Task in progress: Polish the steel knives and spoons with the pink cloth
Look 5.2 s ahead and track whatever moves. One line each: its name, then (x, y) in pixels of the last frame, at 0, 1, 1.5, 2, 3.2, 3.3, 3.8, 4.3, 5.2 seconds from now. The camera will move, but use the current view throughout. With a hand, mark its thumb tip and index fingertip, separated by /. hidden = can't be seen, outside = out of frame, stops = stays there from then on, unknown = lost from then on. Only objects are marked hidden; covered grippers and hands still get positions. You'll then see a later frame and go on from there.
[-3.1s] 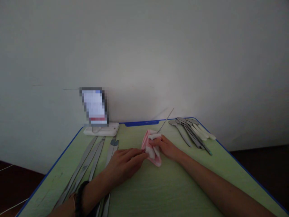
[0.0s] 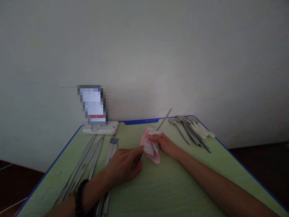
pink and white cloth: (151, 145) (154, 137) (150, 143) (158, 134) (153, 136) (153, 137) (153, 137) (154, 137) (152, 139)
steel table knife: (154, 135) (152, 142) (149, 140) (148, 144) (145, 146) (144, 147) (145, 150) stops
left hand: (137, 158)/(144, 153) (138, 158)/(135, 163) (141, 156)/(139, 161) (139, 155)/(141, 155) (139, 160)/(140, 153) (140, 160)/(138, 158) (140, 162)/(131, 168) (139, 163)/(134, 168) (140, 160)/(134, 169)
right hand: (149, 137)/(150, 142) (155, 127)/(155, 131) (149, 139)/(150, 144) (159, 124)/(158, 126) (154, 125)/(152, 129) (154, 125)/(152, 130) (155, 124)/(152, 130) (156, 123)/(152, 130) (152, 130)/(148, 135)

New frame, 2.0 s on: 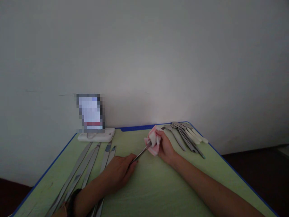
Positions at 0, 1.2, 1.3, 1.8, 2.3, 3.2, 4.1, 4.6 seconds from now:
pink and white cloth: (153, 140) (149, 143) (148, 143) (149, 144) (149, 143) (147, 146) stops
steel table knife: (144, 151) (140, 153) (140, 154) (141, 157) (140, 158) stops
left hand: (135, 162)/(136, 162) (134, 167)/(136, 161) (135, 167)/(134, 166) (135, 170)/(126, 176) (135, 171)/(129, 177) (135, 168)/(129, 177) (137, 165)/(129, 177) (137, 165)/(128, 177)
right hand: (155, 131)/(153, 133) (149, 132)/(147, 136) (149, 132)/(147, 137) (150, 131)/(147, 137) (151, 130)/(147, 137) (147, 136)/(143, 142) stops

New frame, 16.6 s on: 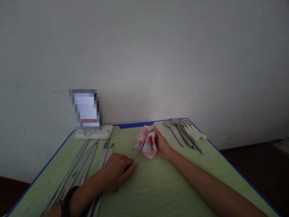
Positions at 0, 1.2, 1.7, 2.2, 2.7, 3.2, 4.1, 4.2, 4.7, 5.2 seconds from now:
pink and white cloth: (147, 142) (147, 142) (147, 142) (147, 143) (146, 143) (147, 142) (146, 141) (146, 142) (143, 143) (149, 132)
steel table knife: (138, 154) (138, 154) (138, 155) (138, 155) (138, 155) (138, 155) (138, 152) (138, 151) (135, 153) (140, 141)
left hand: (136, 164)/(127, 174) (136, 164)/(126, 174) (136, 164)/(127, 174) (136, 164)/(126, 174) (136, 164)/(127, 174) (136, 164)/(127, 174) (135, 161)/(128, 174) (135, 161)/(127, 174) (134, 159)/(128, 171) (138, 147)/(134, 158)
right hand: (152, 125)/(145, 133) (151, 125)/(145, 133) (151, 125)/(145, 133) (151, 125)/(146, 133) (151, 125)/(145, 133) (151, 126)/(145, 133) (152, 133)/(148, 137) (152, 136)/(148, 138) (145, 138)/(143, 139) (160, 120)/(150, 121)

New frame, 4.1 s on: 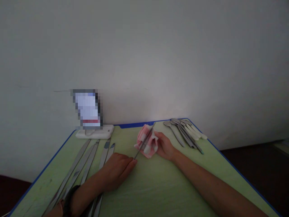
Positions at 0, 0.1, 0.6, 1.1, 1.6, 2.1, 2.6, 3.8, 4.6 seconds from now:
pink and white cloth: (147, 141) (147, 141) (144, 143) (149, 132) (148, 132) (148, 131) (147, 131) (143, 129) (144, 128)
steel table knife: (139, 151) (138, 151) (135, 153) (140, 140) (141, 140) (141, 144) (142, 140) (140, 134) (139, 129)
left hand: (136, 161)/(128, 173) (136, 160)/(128, 173) (135, 158)/(129, 170) (138, 147)/(135, 157) (139, 145)/(136, 156) (137, 148)/(135, 157) (137, 148)/(136, 154) (136, 142)/(138, 142) (135, 138)/(137, 140)
right hand: (152, 132)/(149, 137) (152, 135)/(148, 138) (145, 137)/(143, 138) (160, 119)/(150, 121) (148, 120)/(146, 125) (147, 120)/(147, 125) (153, 119)/(146, 120) (144, 125)/(142, 123) (158, 120)/(144, 118)

